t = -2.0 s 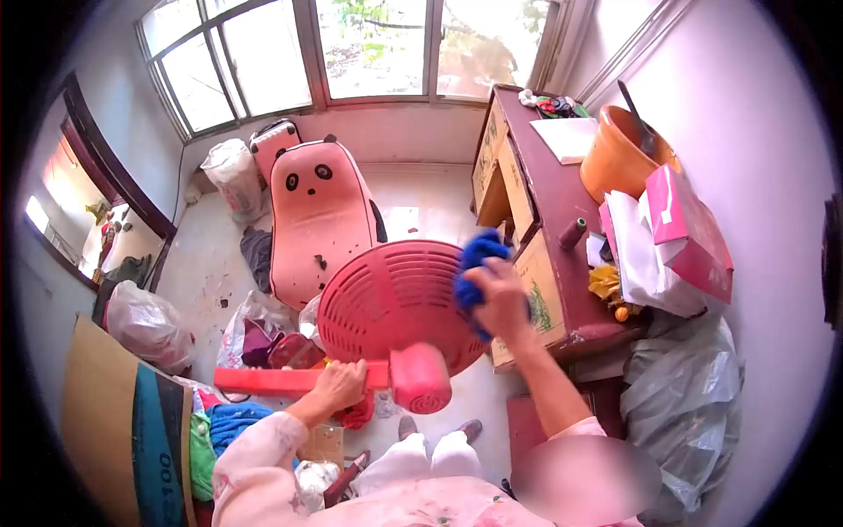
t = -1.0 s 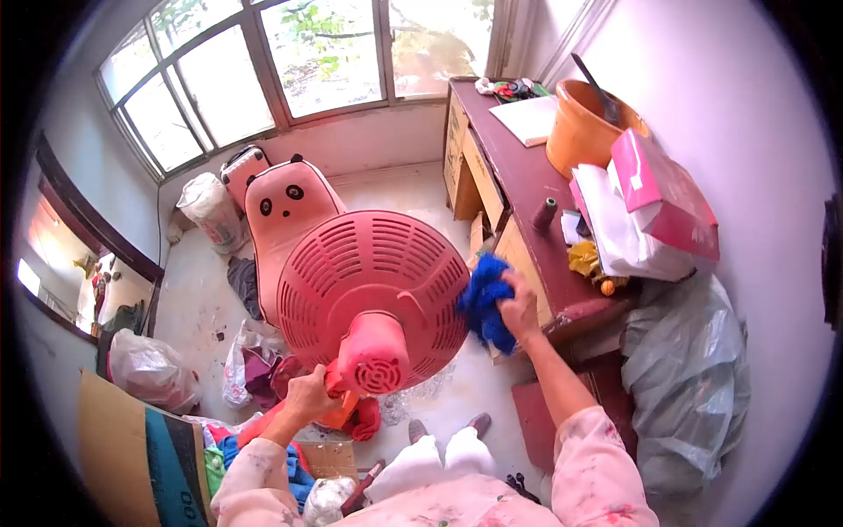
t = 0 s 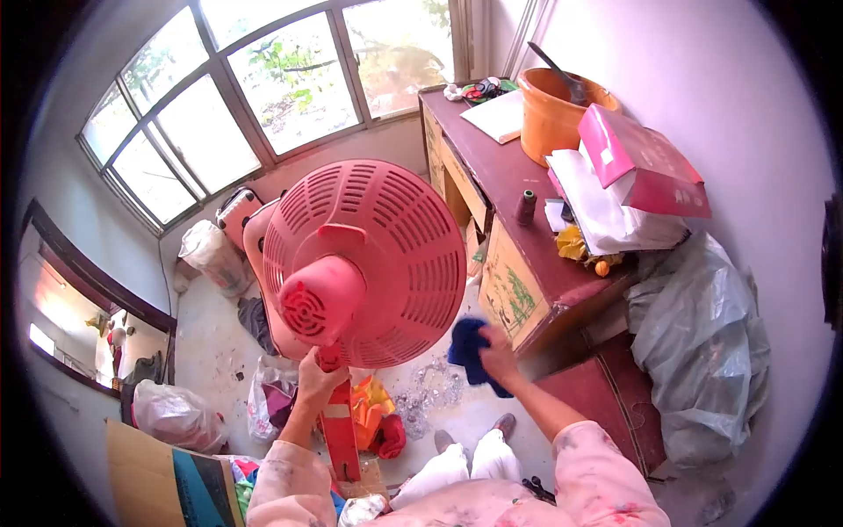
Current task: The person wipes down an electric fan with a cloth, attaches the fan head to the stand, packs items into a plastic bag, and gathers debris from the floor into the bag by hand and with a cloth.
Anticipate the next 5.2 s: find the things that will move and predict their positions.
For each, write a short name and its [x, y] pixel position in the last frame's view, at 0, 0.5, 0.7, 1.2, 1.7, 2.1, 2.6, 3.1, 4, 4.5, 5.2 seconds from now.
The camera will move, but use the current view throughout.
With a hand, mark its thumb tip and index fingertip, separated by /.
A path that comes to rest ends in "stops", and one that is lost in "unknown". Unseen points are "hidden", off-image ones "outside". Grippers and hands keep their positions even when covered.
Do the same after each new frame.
red electric fan head: [353, 274] [332, 260] [332, 259] [326, 247] [350, 196] [500, 152] [787, 287] hidden hidden hidden hidden
dark blue wiping cloth: [474, 353] [461, 348] [464, 274] [500, 318] [569, 258] [589, 272] [589, 272] [589, 272] [589, 272] hidden hidden
left hand: [346, 367]/[338, 356] [339, 344]/[332, 333] [330, 342]/[330, 332] [319, 346]/[310, 329] [346, 328]/[324, 306] [448, 316]/[420, 280] [657, 386]/[663, 329] unknown
right hand: [481, 351]/[473, 334] [480, 345]/[470, 332] [471, 299]/[468, 269] [519, 321]/[511, 301] [561, 295]/[560, 279] [601, 368]/[601, 371] [648, 490]/[656, 481] unknown

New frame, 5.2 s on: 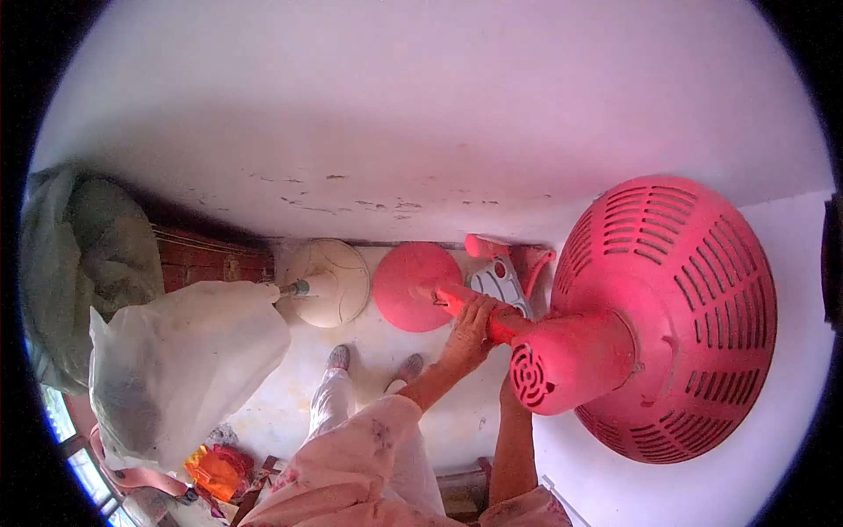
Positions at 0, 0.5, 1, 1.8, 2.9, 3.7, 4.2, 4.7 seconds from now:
red electric fan head: [645, 329] [662, 314] [570, 285] [597, 275] [578, 267] [561, 262] stops
left hand: [493, 333]/[499, 309] [502, 353]/[508, 310] [525, 364]/[495, 327] [573, 412]/[529, 307] [574, 313]/[546, 276] [545, 312]/[523, 287] [519, 353]/[509, 341] [457, 432]/[467, 457]
right hand: [512, 355]/[527, 340] [499, 375]/[509, 356] [501, 414]/[501, 388] [566, 363]/[546, 336] [567, 318]/[552, 314] [558, 301]/[560, 297] [544, 311]/[556, 296] [545, 374]/[548, 358]

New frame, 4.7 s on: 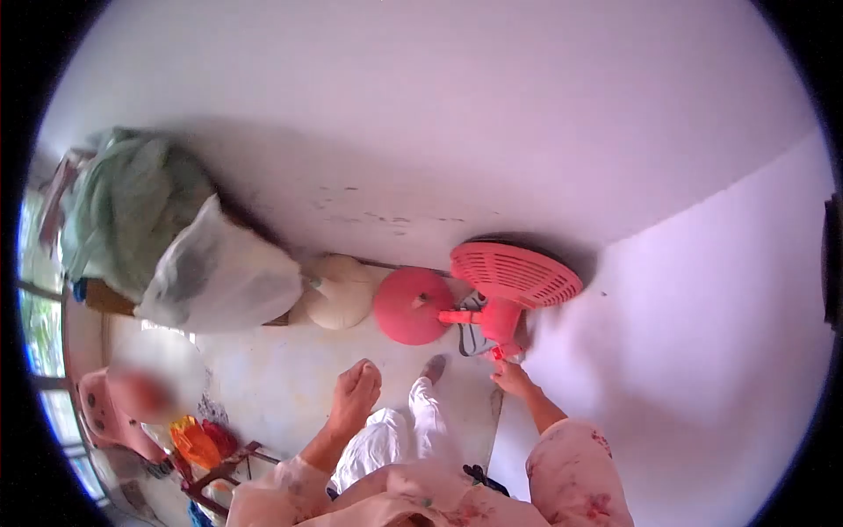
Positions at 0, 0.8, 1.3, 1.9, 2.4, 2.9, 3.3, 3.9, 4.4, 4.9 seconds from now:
orange tote bag: [196, 443] [196, 443] [196, 443] [196, 443] [196, 443] [184, 436] [178, 419] [183, 388] [158, 364] [156, 357]
right hand: [491, 376]/[497, 363] [245, 408]/[242, 400] [173, 395]/[174, 389] [149, 410]/[151, 408] [147, 377]/[149, 379] [169, 410]/[166, 413] [161, 389]/[158, 390] [177, 401]/[178, 402] [152, 375]/[152, 375] [167, 417]/[169, 418]

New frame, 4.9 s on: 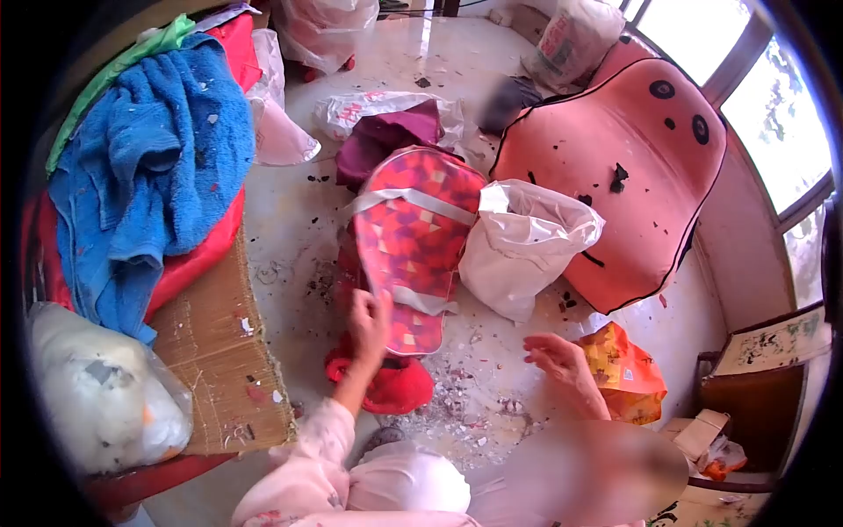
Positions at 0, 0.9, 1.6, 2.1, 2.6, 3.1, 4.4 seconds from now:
red patterned zip bag: [411, 248] [458, 311] [429, 318] [399, 277] [431, 260] [515, 294] [453, 97]
white plastic bag: [524, 244] [524, 244] [524, 244] [524, 244] [525, 268] [563, 359] [568, 300]
left hand: [383, 297]/[377, 305] [361, 329]/[370, 293] [384, 337]/[377, 307] [373, 346]/[361, 306] [453, 304]/[445, 287] [536, 332]/[532, 305] [402, 269]/[388, 243]
right hand: [534, 353]/[529, 341] [555, 331]/[554, 315] [500, 335]/[492, 324] [539, 270]/[547, 234] [545, 313]/[548, 305] [557, 356]/[569, 328] [624, 333]/[631, 317]

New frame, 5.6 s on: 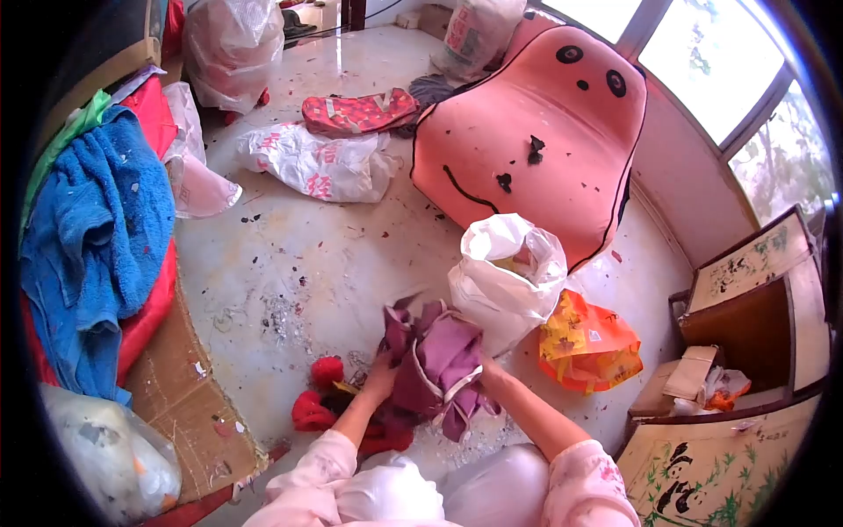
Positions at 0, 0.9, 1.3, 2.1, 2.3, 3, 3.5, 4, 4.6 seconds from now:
white plastic bag: [507, 279] [507, 279] [507, 279] [507, 279] [507, 279] [503, 315] [503, 308] [481, 308] [497, 292]
purple cloth with white trim: [435, 365] [440, 138] [559, 325] [577, 343] [556, 345] [577, 359] [536, 365] [509, 370] [522, 353]
left hand: [407, 364]/[408, 350] [484, 215]/[428, 116] [514, 339]/[508, 312] [543, 271]/[537, 273] [495, 295]/[500, 302] [525, 340]/[523, 334] [479, 324]/[483, 313] [508, 369]/[508, 346] [520, 307]/[505, 294]
right hand: [459, 349]/[446, 354] [562, 251]/[578, 245] [562, 318]/[552, 310] [574, 362]/[592, 336] [568, 359]/[586, 333] [539, 376]/[579, 324] [521, 387]/[518, 351] [494, 318]/[497, 310] [505, 362]/[546, 306]

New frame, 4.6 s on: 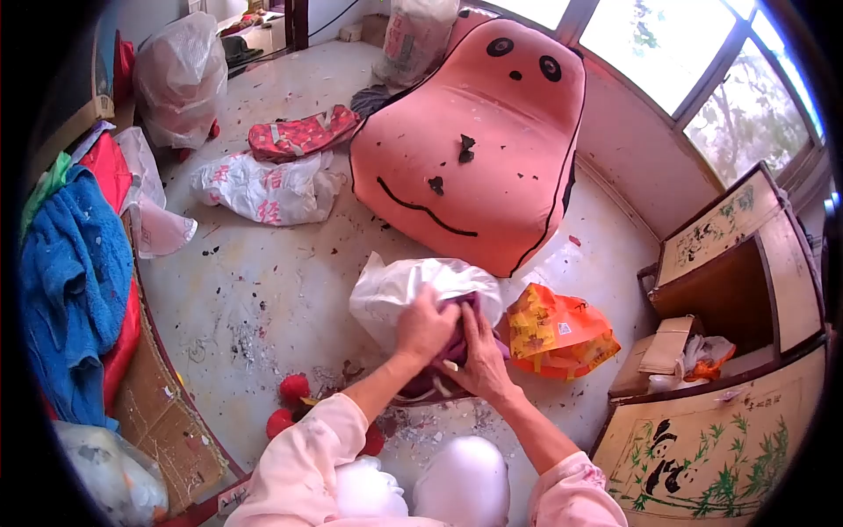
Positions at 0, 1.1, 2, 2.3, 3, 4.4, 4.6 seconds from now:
white plastic bag: [415, 296] [403, 314] [359, 320] [379, 289] [322, 273] [328, 279] [328, 279]
purple cloth with white trim: [448, 353] [462, 351] [394, 306] [332, 274] stops
red knitted item: [303, 411] [303, 411] [303, 411] [303, 411] [303, 411] [342, 419] [321, 413]
left hand: [450, 307]/[435, 296] [444, 296]/[433, 285] [341, 321]/[340, 308] [352, 232]/[359, 224] [265, 297]/[264, 290] [345, 427]/[345, 407] [323, 412]/[314, 392]
right hand: [442, 362]/[473, 304] [451, 402]/[507, 328] [327, 351]/[318, 339] [438, 307]/[475, 270] [416, 301]/[416, 289] [341, 409]/[331, 400] [323, 397]/[318, 393]

